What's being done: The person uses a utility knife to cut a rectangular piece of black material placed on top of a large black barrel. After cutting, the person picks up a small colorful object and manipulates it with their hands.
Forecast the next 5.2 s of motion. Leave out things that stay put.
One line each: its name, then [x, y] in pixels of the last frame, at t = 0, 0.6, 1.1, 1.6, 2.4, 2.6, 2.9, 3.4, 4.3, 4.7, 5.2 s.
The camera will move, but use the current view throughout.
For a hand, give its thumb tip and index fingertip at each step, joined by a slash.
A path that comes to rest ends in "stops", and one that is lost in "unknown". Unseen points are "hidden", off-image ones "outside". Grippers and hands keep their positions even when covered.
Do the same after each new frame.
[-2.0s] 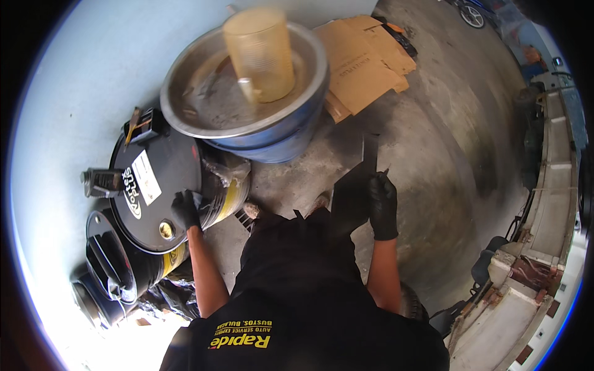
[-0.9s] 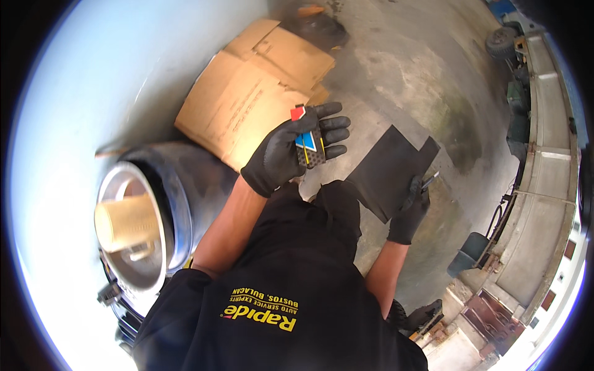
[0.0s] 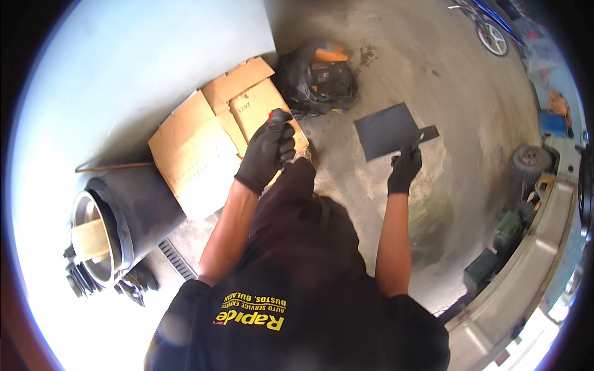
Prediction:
black rectangular sheet: [388, 132] [347, 67] hidden hidden hidden hidden hidden hidden hidden hidden hidden
black utility knife: [416, 144] [363, 57] [348, 23] [320, 24] [270, 304] [260, 324] [217, 329] [181, 333] [151, 341] [127, 333] [110, 326]
small red, blue and black printed strips: [275, 119] [308, 63] [336, 36] [335, 70] [312, 310] [290, 321] [246, 332] [203, 341] [162, 344] [138, 338] [130, 337]
left hand: [278, 112]/[292, 120] [302, 47]/[315, 53] [329, 26]/[336, 28] [327, 59]/[330, 57] [304, 323]/[301, 304] [286, 325]/[283, 316] [244, 337]/[241, 330] [197, 345]/[196, 339] [158, 345]/[155, 336] [135, 338]/[132, 330] [126, 338]/[124, 330]
right hand: [407, 140]/[405, 146] [359, 60]/[363, 66] [343, 31]/[339, 39] [322, 43]/[317, 49] [283, 314]/[286, 304] [273, 332]/[273, 324] [232, 336]/[233, 331] [193, 340]/[194, 337] [155, 345]/[157, 342] [130, 336]/[134, 337] [114, 328]/[117, 328]

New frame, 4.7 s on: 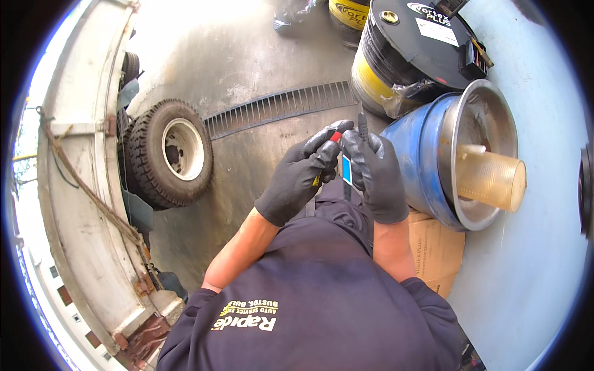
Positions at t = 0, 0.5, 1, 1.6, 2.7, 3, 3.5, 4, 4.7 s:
black utility knife: [362, 128] [374, 24] outside outside outside outside outside outside outside
small red, blue and black printed strips: [331, 156] [304, 54] outside outside outside outside outside outside outside
left hand: [337, 144]/[348, 129] [305, 33]/[321, 35] outside outside outside outside outside outside outside
right hand: [349, 133]/[339, 141] [361, 31]/[356, 40] outside outside outside outside outside outside outside

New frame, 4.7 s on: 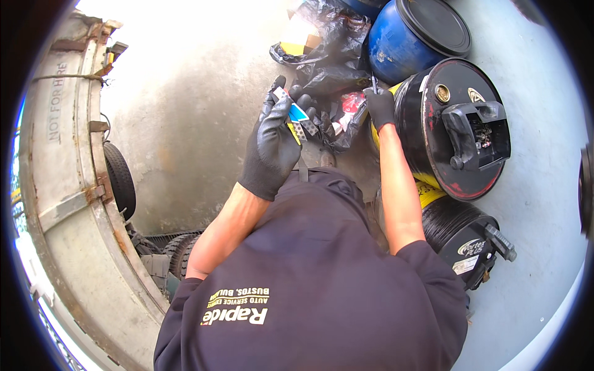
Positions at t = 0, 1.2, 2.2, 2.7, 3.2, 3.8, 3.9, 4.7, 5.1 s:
black utility knife: [375, 86] [373, 86] [395, 92] [386, 95] [378, 111] [376, 98] [376, 98] [358, 89] [355, 95]
small red, blue and black printed strips: [294, 114] [323, 144] [318, 134] [331, 120] [327, 106] [326, 115] [326, 116] [321, 98] [322, 100]
left hand: [281, 100]/[282, 82] [329, 124]/[336, 115] [318, 117]/[332, 128] [321, 128]/[333, 119] [317, 125]/[325, 102] [315, 127]/[324, 101] [316, 128]/[325, 102] [317, 110]/[327, 110] [318, 110]/[328, 112]
right hand: [364, 89]/[365, 93] [350, 94]/[343, 85] [373, 98]/[362, 99] [362, 103]/[355, 97] [343, 103]/[352, 91] [346, 100]/[346, 96] [346, 100]/[346, 96] [341, 100]/[339, 97] [333, 96]/[337, 85]

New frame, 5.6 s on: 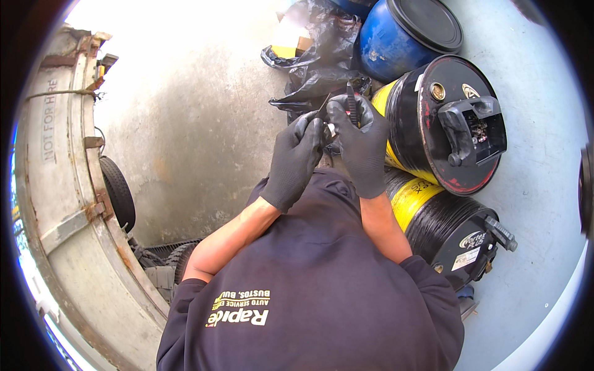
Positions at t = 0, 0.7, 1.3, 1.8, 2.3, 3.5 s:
black utility knife: [352, 105] [365, 107] [365, 99] [399, 106] [359, 101] [319, 139]
small red, blue and black printed strips: [321, 110] [325, 113] [324, 121] [286, 132] [300, 164] [292, 131]
left hand: [320, 119]/[329, 122] [311, 105]/[327, 126] [321, 105]/[326, 124] [271, 108]/[282, 113] [287, 138]/[300, 135] [274, 107]/[309, 103]
right hand: [334, 106]/[332, 106] [348, 114]/[343, 112] [343, 109]/[341, 111] [380, 102]/[377, 105] [353, 104]/[355, 104] [296, 147]/[301, 138]

